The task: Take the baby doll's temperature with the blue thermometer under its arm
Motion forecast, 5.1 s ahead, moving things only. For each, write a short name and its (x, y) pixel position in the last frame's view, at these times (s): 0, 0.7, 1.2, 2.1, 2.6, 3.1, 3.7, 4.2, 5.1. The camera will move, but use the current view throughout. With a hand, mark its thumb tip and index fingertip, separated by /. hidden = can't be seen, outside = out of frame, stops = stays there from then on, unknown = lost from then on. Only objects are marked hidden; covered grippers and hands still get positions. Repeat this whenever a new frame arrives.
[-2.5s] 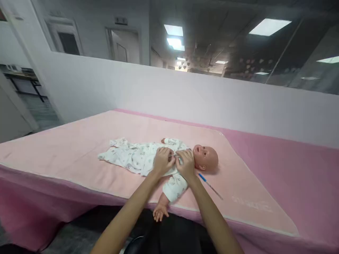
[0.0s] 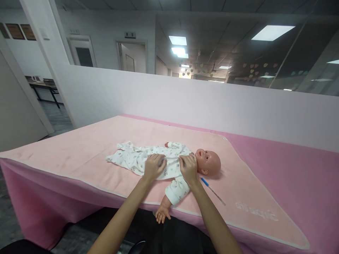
blue-capped thermometer: (212, 190) (212, 190) (212, 190) (212, 190) (212, 190) (212, 189) (212, 171) hidden hidden
left hand: (165, 160)/(166, 159) (164, 158)/(165, 158) (162, 158)/(163, 158) (160, 157)/(161, 157) (160, 157)/(161, 157) (175, 147)/(178, 146) (182, 143)/(179, 151) (182, 145)/(181, 152) (176, 148)/(178, 144)
right hand: (182, 159)/(179, 159) (181, 159)/(178, 159) (181, 159)/(179, 158) (191, 157)/(188, 152) (192, 158)/(186, 152) (218, 188)/(215, 186) (224, 178)/(221, 176) (186, 149)/(184, 149) (189, 154)/(185, 155)

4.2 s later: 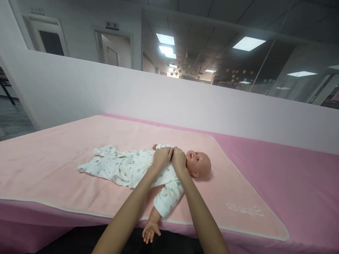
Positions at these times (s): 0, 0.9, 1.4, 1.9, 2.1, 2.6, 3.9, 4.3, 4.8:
left hand: (172, 147)/(171, 155) (165, 151)/(168, 146) (166, 152)/(165, 152) (167, 152)/(166, 149) stops
right hand: (176, 151)/(174, 152) (179, 157)/(175, 158) (198, 151)/(193, 151) (203, 152)/(200, 152) stops

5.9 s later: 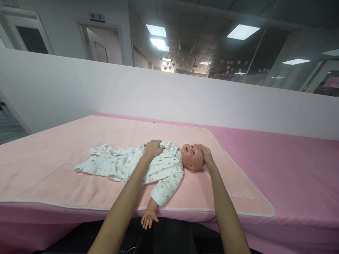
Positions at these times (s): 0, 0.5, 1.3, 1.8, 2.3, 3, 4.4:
blue-capped thermometer: hidden hidden hidden hidden hidden (171, 146) (205, 183)
left hand: (163, 147)/(162, 144) (163, 147)/(162, 143) (163, 147)/(162, 144) (162, 144)/(162, 139) (168, 142)/(168, 144) (166, 141)/(167, 144) (172, 149)/(173, 149)
right hand: (199, 146)/(195, 146) (198, 145)/(195, 145) (198, 145)/(195, 146) (201, 144)/(198, 143) (203, 144)/(200, 144) (178, 144)/(175, 149) (176, 156)/(173, 151)

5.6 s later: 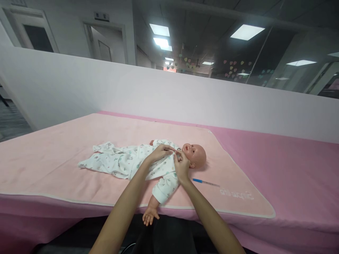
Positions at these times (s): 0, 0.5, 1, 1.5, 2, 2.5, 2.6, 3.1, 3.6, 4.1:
left hand: (173, 153)/(176, 151) (172, 153)/(176, 151) (174, 150)/(176, 147) (174, 149)/(176, 148) (172, 152)/(176, 147) (175, 155)/(176, 149) (175, 155)/(177, 149) (166, 147)/(167, 152) (160, 158)/(165, 154) (160, 156)/(164, 154)
right hand: (176, 154)/(175, 151) (176, 155)/(174, 152) (176, 156)/(174, 153) (177, 155)/(174, 153) (177, 155)/(174, 153) (178, 153)/(178, 155) (178, 153)/(177, 154) (168, 154)/(164, 151) (166, 156)/(164, 157) (167, 154)/(164, 155)

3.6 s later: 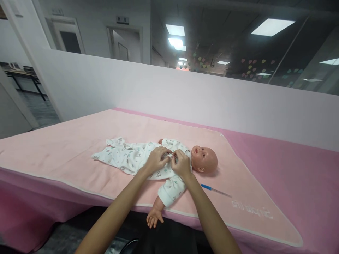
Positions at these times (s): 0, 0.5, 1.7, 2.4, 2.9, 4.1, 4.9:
left hand: (169, 158)/(174, 154) (168, 156)/(173, 155) (169, 155)/(172, 151) (171, 157)/(172, 156) (165, 158)/(167, 155) (155, 159)/(156, 160) (157, 160)/(159, 158)
right hand: (175, 156)/(172, 157) (175, 154)/(173, 155) (175, 154)/(172, 154) (175, 154)/(173, 154) (177, 153)/(175, 153) (160, 156)/(158, 159) (161, 155)/(158, 157)

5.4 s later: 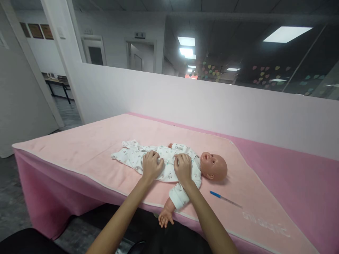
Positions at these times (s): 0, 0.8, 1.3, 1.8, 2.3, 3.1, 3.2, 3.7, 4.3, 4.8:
blue-capped thermometer: (226, 199) (225, 196) (222, 189) (212, 140) (221, 160) (216, 197) (217, 193) (221, 195) (225, 197) (225, 197)
left hand: (161, 159)/(161, 160) (194, 158)/(195, 159) (191, 160)/(193, 160) (191, 160)/(193, 160) (191, 160)/(193, 160) (191, 160)/(193, 160) stops
right hand: (178, 158)/(174, 157) (236, 197)/(232, 199) (217, 181)/(218, 194) (222, 127)/(216, 148) (235, 146)/(223, 163) (210, 189)/(207, 194) (213, 190)/(213, 191) (229, 192)/(230, 193) (203, 159)/(199, 157) (193, 159)/(188, 153)

